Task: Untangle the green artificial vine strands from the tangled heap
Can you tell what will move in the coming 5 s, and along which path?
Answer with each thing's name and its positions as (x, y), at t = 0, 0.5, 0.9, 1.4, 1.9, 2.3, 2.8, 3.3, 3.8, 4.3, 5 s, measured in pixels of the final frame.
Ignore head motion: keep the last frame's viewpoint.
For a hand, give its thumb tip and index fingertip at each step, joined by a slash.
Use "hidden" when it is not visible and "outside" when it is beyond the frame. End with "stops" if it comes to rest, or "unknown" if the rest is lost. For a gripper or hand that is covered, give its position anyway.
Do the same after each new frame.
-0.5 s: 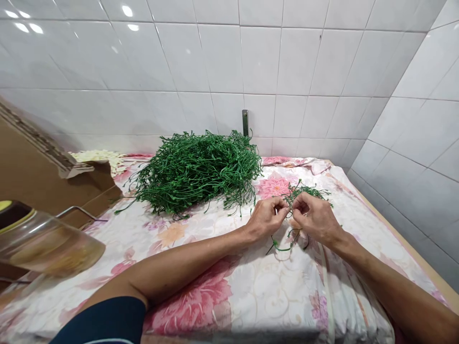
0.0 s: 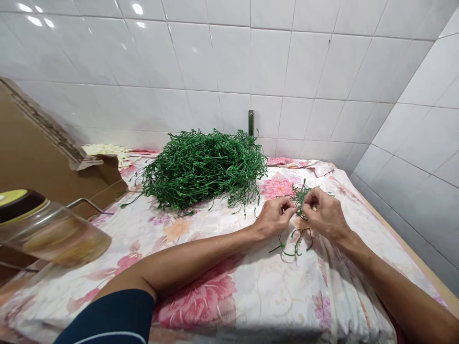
green artificial vine strand: (295, 226) (284, 213) (283, 209) (287, 215) (289, 219) (289, 219) (288, 220) (289, 218) (288, 219) (287, 221) (286, 224)
left hand: (296, 210)/(294, 213) (293, 200)/(283, 206) (289, 195)/(282, 202) (293, 199)/(286, 206) (295, 205)/(290, 209) (297, 205)/(291, 210) (297, 205)/(291, 208) (296, 206)/(291, 209) (296, 205)/(290, 210) (295, 205)/(288, 213) (288, 207)/(285, 211)
right hand: (307, 205)/(307, 205) (324, 193)/(326, 187) (329, 184)/(334, 182) (307, 202)/(303, 198) (295, 208)/(293, 206) (294, 207)/(294, 207) (295, 206)/(296, 208) (296, 206)/(295, 208) stops

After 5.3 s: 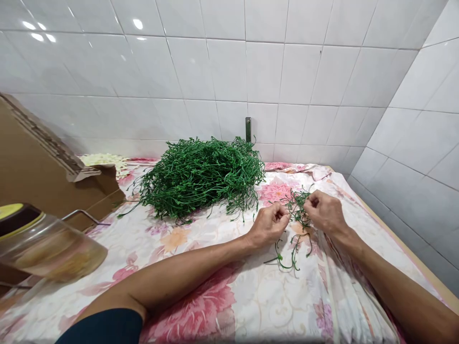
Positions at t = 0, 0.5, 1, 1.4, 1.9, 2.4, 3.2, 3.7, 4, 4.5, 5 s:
green artificial vine strand: (285, 235) (287, 226) (287, 226) (288, 229) (288, 232) (286, 233) (287, 233) (288, 238) (287, 234) (286, 235) (285, 238)
left hand: (291, 215)/(287, 219) (293, 211)/(291, 210) (294, 213)/(292, 210) (295, 215)/(293, 211) (293, 209)/(292, 212) (295, 210)/(287, 217) (294, 211)/(291, 210) (297, 214)/(291, 216) (294, 209)/(289, 211) (292, 207)/(286, 211) (287, 208)/(285, 211)
right hand: (306, 204)/(306, 206) (304, 201)/(302, 203) (296, 208)/(297, 209) (294, 209)/(293, 208) (293, 210)/(293, 211) (293, 207)/(291, 204) (295, 203)/(296, 207) (295, 203)/(297, 205) (290, 208)/(295, 217) stops

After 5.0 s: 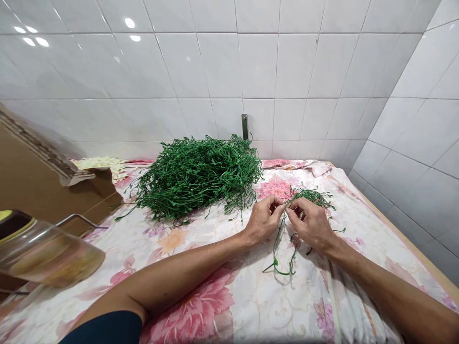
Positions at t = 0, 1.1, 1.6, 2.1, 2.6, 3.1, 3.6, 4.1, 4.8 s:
right hand: (288, 209)/(291, 214) (289, 208)/(292, 214) (290, 210)/(292, 215) (291, 212)/(292, 215) (289, 209)/(292, 214) (289, 210)/(291, 215) (292, 207)/(297, 214) (304, 197)/(305, 200) (286, 209)/(291, 211)

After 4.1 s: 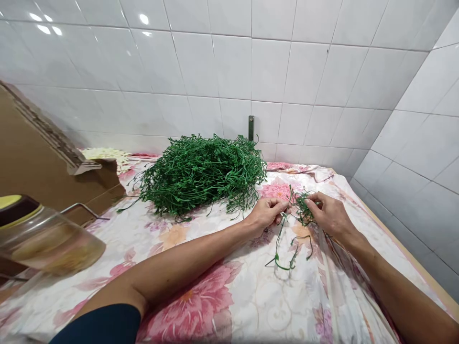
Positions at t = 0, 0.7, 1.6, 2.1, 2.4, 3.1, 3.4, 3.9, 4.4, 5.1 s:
green artificial vine strand: (285, 231) (286, 233) (288, 236) (288, 238) (288, 239) (288, 241) (288, 240) (300, 226) (295, 215) (283, 211)
left hand: (292, 201)/(289, 213) (294, 204)/(290, 215) (289, 209)/(295, 206) (289, 210)/(295, 207) (292, 209)/(294, 211) (290, 210)/(290, 214) (289, 214)/(290, 216) (297, 212)/(297, 199) (300, 205)/(299, 212) (288, 187)/(291, 199)
right hand: (307, 201)/(307, 205) (289, 212)/(293, 214) (294, 207)/(293, 212) (292, 207)/(294, 214) (291, 209)/(296, 216) (289, 216)/(292, 219) (289, 215)/(292, 218) (307, 199)/(310, 204) (308, 195)/(309, 203) (296, 219)/(301, 225)

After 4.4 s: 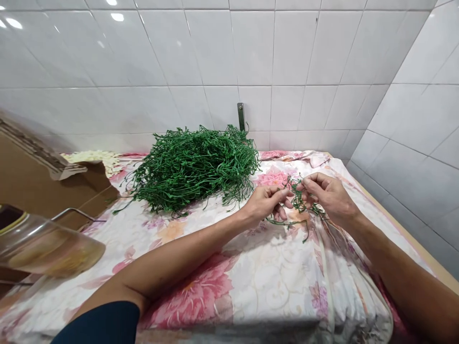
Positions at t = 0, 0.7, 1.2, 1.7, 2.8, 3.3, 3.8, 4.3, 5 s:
green artificial vine strand: (288, 202) (277, 198) (350, 144) hidden hidden hidden hidden hidden hidden
left hand: (293, 191)/(293, 199) (280, 175)/(284, 187) (278, 189)/(281, 189) (256, 200)/(262, 200) (245, 182)/(253, 168) (224, 170)/(236, 153) (198, 171)/(212, 154) (210, 191)/(223, 173) (210, 201)/(224, 180)
right hand: (300, 181)/(303, 189) (290, 206)/(295, 211) (355, 158)/(355, 161) unknown

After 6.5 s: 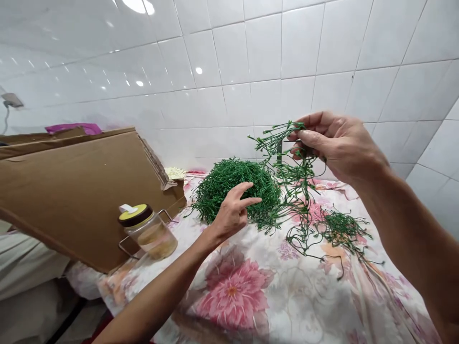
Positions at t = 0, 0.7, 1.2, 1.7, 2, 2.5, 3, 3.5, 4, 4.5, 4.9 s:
bunch of tangled green vine strands: (294, 182) (326, 204) (292, 217) (268, 220) (264, 223) (307, 219) (298, 212) (291, 223) (295, 231) (291, 230) (291, 232)
left hand: (242, 210)/(262, 202) (331, 221)/(335, 212) (301, 227)/(298, 223) (259, 208)/(264, 220) (267, 199)/(267, 223) (312, 201)/(313, 202) (305, 215)/(304, 198) (292, 211)/(287, 208) (291, 218)/(293, 216) (285, 219)/(290, 217) (289, 219)/(297, 216)
right hand: (296, 132)/(302, 127) (323, 169)/(327, 156) (304, 177)/(305, 178) (302, 248)/(298, 240) (320, 225)/(321, 228) (326, 219)/(321, 219) (319, 211)/(312, 213) (295, 224)/(301, 225) (295, 217)/(300, 222) (293, 225)/(297, 228) (300, 223)/(298, 225)

